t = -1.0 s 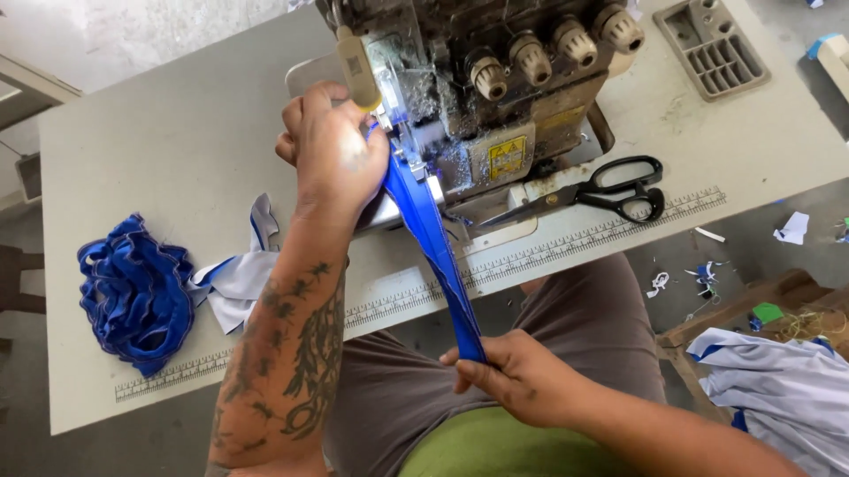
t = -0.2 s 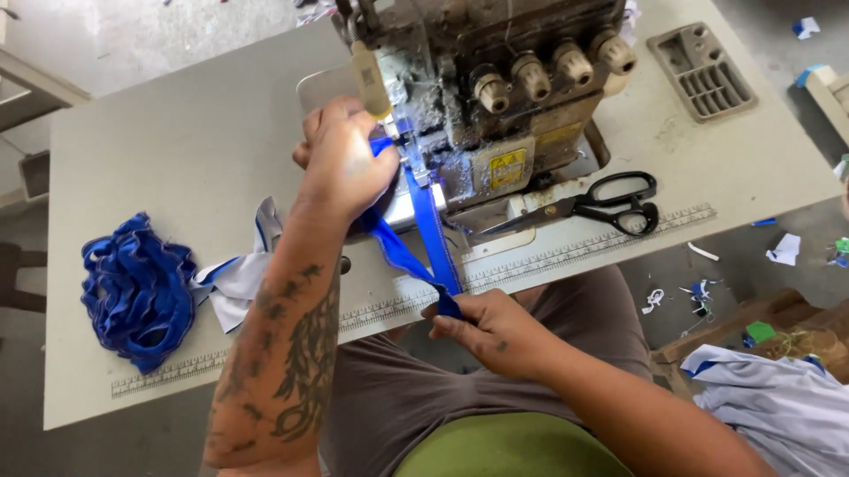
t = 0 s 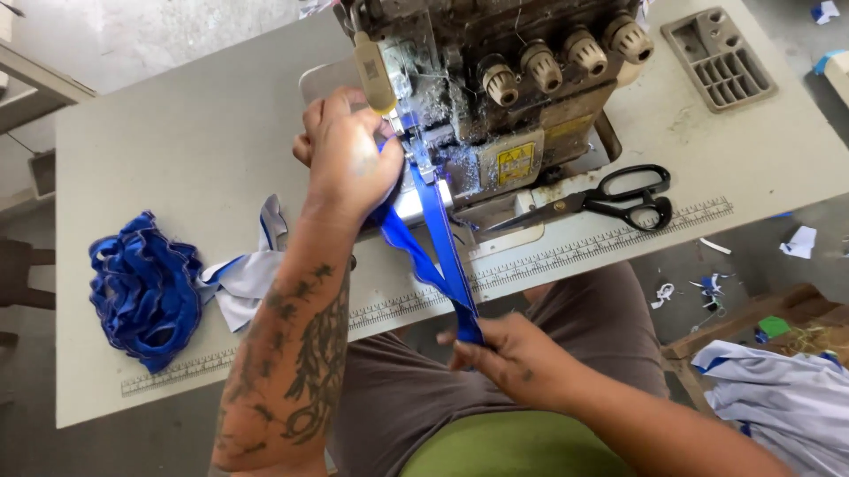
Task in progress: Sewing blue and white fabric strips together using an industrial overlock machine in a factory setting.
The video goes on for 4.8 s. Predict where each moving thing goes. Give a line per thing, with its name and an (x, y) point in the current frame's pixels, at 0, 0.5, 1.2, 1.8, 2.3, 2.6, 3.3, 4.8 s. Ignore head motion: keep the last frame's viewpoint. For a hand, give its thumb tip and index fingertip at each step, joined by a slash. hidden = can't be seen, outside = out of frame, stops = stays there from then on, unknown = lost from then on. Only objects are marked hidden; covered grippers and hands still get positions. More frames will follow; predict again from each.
blue fabric band loop: (435, 240) (413, 198) (432, 227) (435, 240) (410, 181) (424, 200) (436, 239) (430, 230)
left hand: (385, 144)/(390, 145) (344, 116)/(375, 96) (389, 155)/(392, 149) (371, 141)/(396, 115) (346, 79)/(355, 73) (365, 114)/(363, 86) (368, 134)/(385, 113) (365, 136)/(384, 115)
right hand: (455, 349)/(439, 346) (440, 285)/(424, 283) (446, 337)/(433, 331) (457, 355)/(444, 367) (422, 263)/(418, 283) (427, 289)/(413, 283) (458, 347)/(446, 359) (454, 337)/(437, 338)

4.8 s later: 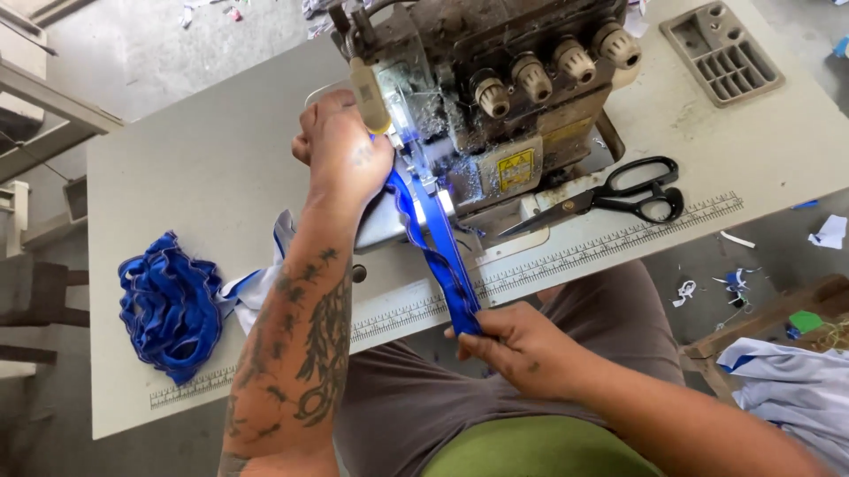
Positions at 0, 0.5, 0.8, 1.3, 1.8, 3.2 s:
blue fabric band loop: (434, 236) (400, 181) (432, 230) (438, 238) (418, 202) (379, 188)
left hand: (368, 148)/(385, 127) (346, 86)/(356, 88) (394, 167)/(388, 150) (380, 156)/(388, 153) (342, 123)/(370, 97) unknown
right hand: (461, 339)/(445, 341) (428, 255)/(420, 263) (453, 338)/(437, 340) (473, 359)/(461, 368) (437, 284)/(429, 289) (338, 325)/(322, 267)

